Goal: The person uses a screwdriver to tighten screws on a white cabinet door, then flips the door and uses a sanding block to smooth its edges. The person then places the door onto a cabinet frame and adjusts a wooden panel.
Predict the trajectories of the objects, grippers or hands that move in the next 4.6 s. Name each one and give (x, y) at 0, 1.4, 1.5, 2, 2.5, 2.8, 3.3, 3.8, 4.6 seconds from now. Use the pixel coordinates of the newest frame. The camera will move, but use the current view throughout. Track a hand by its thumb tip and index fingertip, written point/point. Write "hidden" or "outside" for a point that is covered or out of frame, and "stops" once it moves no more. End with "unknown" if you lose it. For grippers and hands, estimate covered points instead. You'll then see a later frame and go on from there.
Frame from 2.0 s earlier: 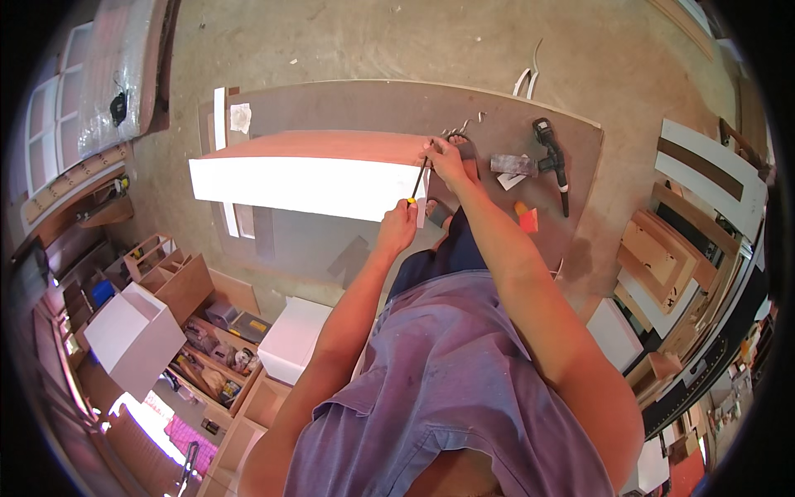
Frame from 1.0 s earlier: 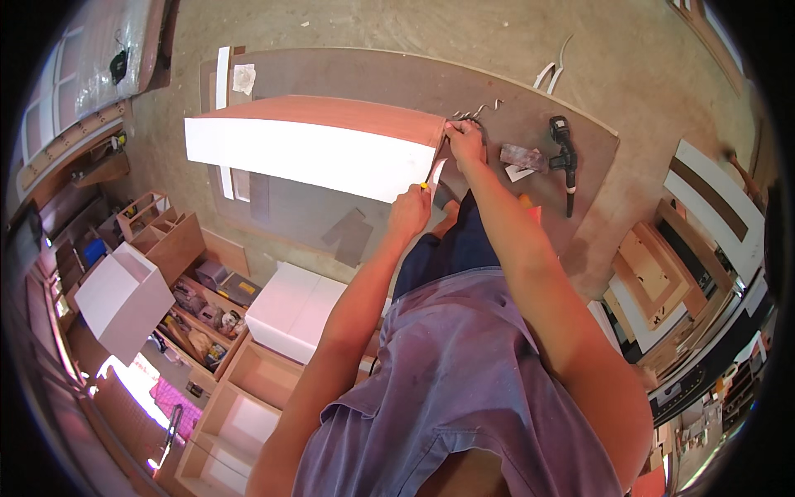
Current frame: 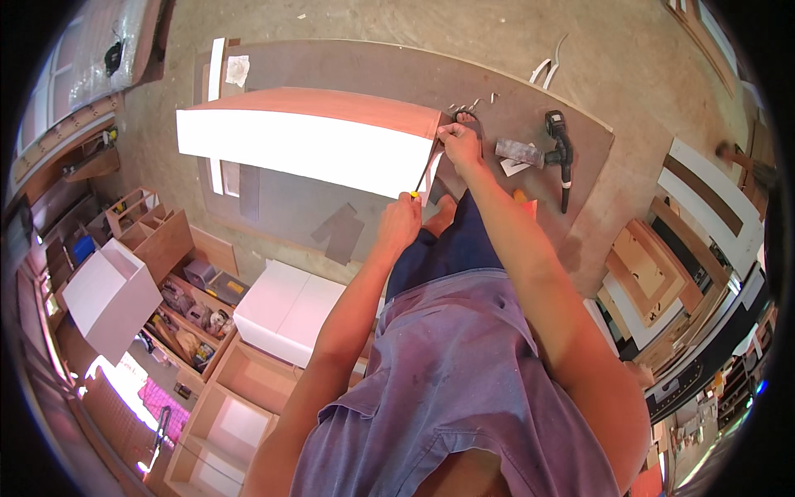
metal file with yellow and black handle: (422, 178) (423, 201) (422, 194) (421, 178) (423, 162) (425, 160) (424, 155) (440, 135) (272, 205)
short white laminate strip: (430, 174) (431, 213) (430, 213) hidden hidden hidden hidden hidden (391, 210)
left hand: (419, 198)/(409, 205) (419, 216)/(414, 209) (421, 202)/(414, 198) (430, 142)/(424, 157) (434, 110)/(427, 120) (438, 106)/(430, 117) (439, 97)/(431, 104) (428, 82)/(424, 92) (230, 175)/(236, 185)
right hand: (439, 130)/(441, 135) (441, 182)/(439, 187) (437, 181)/(434, 186) (399, 197)/(426, 175) (400, 197)/(424, 178) (399, 197)/(425, 177) (399, 198)/(428, 172) (401, 202)/(424, 184) (414, 199)/(420, 200)

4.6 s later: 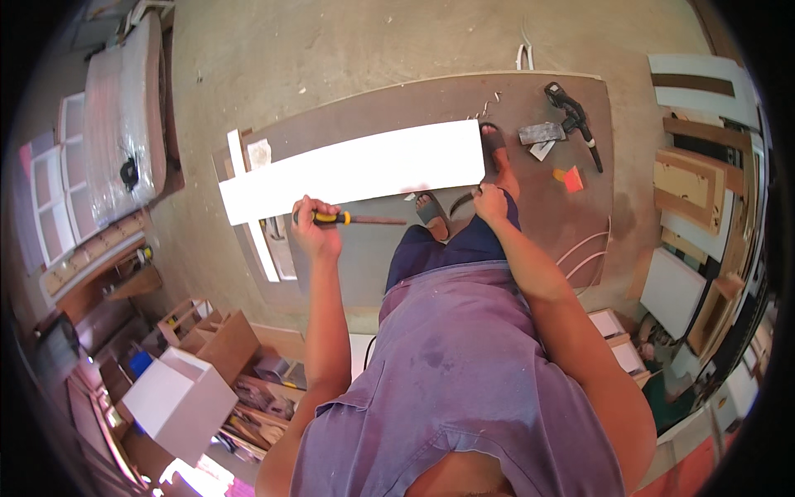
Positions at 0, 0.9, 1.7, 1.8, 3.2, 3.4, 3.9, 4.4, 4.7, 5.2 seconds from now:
metal file with yellow and black handle: (353, 219) (414, 151) (459, 172) (459, 175) (454, 183) (452, 182) (460, 178) (447, 174) (444, 173) (432, 176)
left hand: (302, 200)/(311, 208) (383, 186)/(388, 173) (449, 183)/(453, 170) (452, 185)/(458, 173) (451, 190)/(444, 184) (450, 189)/(437, 185) (458, 182)/(440, 179) (440, 180)/(424, 176) (440, 181)/(423, 177) (429, 181)/(410, 179)
right hand: (474, 193)/(479, 193) (482, 171)/(476, 175) (462, 177)/(464, 173) (464, 178)/(463, 174) (471, 176)/(461, 180) (471, 175)/(461, 180) (491, 177)/(475, 182) (481, 169)/(482, 169) (479, 169)/(476, 168) (470, 171)/(468, 172)

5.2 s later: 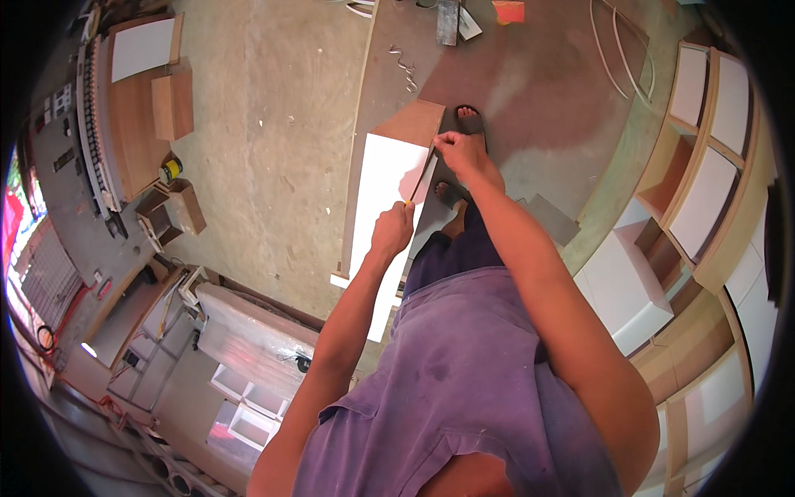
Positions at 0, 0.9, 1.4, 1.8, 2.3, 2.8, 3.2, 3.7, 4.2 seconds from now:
metal file with yellow and black handle: (416, 186) (414, 195) (415, 184) (418, 176) (421, 175) (421, 169) stops
left hand: (412, 201)/(406, 212) (402, 224)/(399, 214) (417, 161)/(410, 165) (423, 129)/(419, 137) (428, 125)/(421, 131) (424, 117)/(420, 123) (429, 116)/(423, 122) (426, 120)/(421, 125) (423, 120)/(417, 125)
right hand: (434, 140)/(437, 140) (432, 152)/(435, 151) (412, 195)/(422, 179) (398, 207)/(422, 180) (400, 206)/(425, 179) (400, 208)/(425, 178) (400, 209)/(422, 178) (401, 208)/(427, 174) (400, 209)/(430, 174)

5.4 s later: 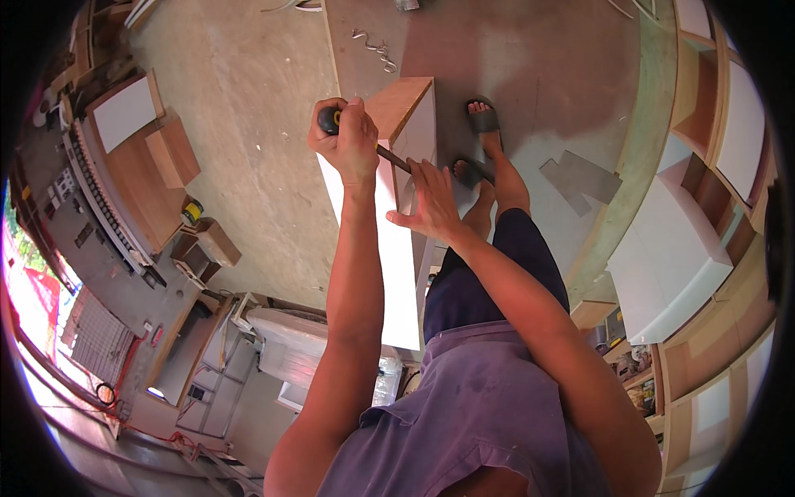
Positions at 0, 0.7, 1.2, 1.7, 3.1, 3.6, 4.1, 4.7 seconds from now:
metal file with yellow and black handle: (388, 155) (279, 146) (290, 243) (320, 237) (396, 161) (387, 247) (377, 267) (403, 207)
left hand: (355, 102)/(351, 114) (187, 182)/(215, 155) (251, 305)/(266, 279) (336, 267)/(342, 237) (382, 188)/(394, 167) (392, 278)/(383, 260) (388, 295)/(383, 274) (397, 237)/(392, 234)
right hand: (391, 216)/(413, 161) (400, 147)/(413, 133) (407, 100)/(413, 98) (413, 101)/(432, 98) (436, 110)/(433, 97) unknown

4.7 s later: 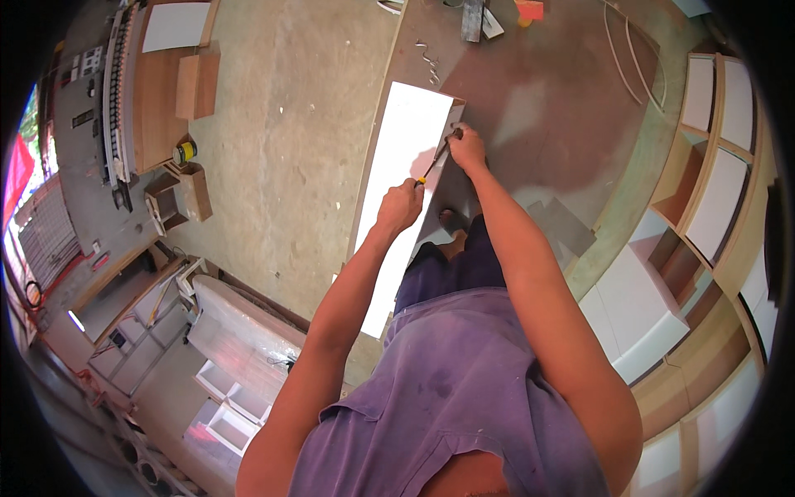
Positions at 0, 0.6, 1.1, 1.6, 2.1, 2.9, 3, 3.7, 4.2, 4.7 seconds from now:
metal file with yellow and black handle: (429, 170) (430, 173) (424, 187) (421, 201) (417, 214) (414, 230) (413, 224) (401, 251) (400, 260) (397, 267)
left hand: (421, 186)/(413, 188) (425, 188)/(417, 195) (419, 204)/(411, 210) (414, 223)/(408, 228) (410, 241)/(403, 244) (406, 247)/(400, 249) (405, 247)/(399, 249) (394, 271)/(390, 270) (392, 278)/(389, 278) (390, 287)/(387, 284)
right hand: (447, 133)/(453, 126) (449, 136)/(452, 136) (443, 145)/(448, 145) (438, 160)/(441, 161) (432, 177)/(438, 176) (430, 186)/(437, 189) (430, 184)/(437, 186) (422, 204)/(427, 206) (421, 215)/(426, 217) (415, 228)/(419, 230)

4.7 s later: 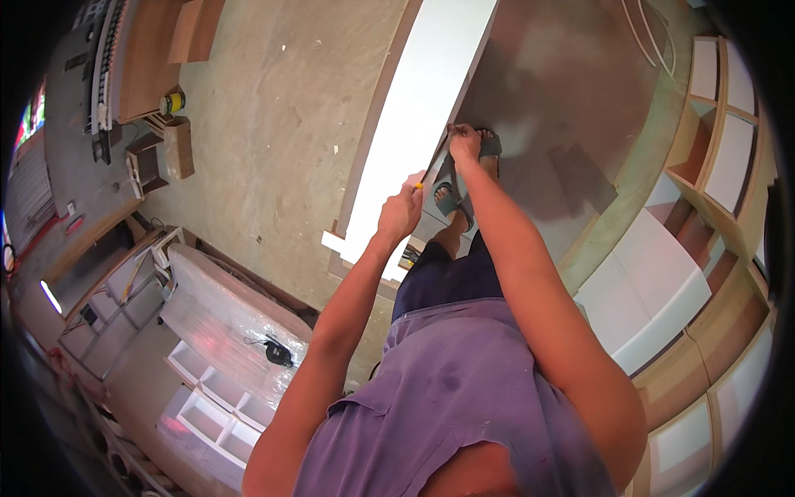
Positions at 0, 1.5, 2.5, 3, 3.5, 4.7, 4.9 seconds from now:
metal file with yellow and black handle: (425, 173) (398, 235) (394, 248) (397, 251) (394, 260) (359, 334) (343, 326)
long white laminate strip: (435, 168) (435, 168) (435, 168) (435, 168) (445, 171) outside (287, 2)
left hand: (418, 192)/(411, 193) (391, 255)/(385, 254) (386, 268)/(383, 265) (389, 270)/(386, 263) (385, 280)/(379, 280) (359, 338)/(364, 346) (346, 333)/(350, 340)
right hand: (447, 128)/(451, 134) (424, 184)/(425, 190) (419, 201)/(419, 206) (421, 206)/(425, 207) (414, 217)/(418, 219) unknown

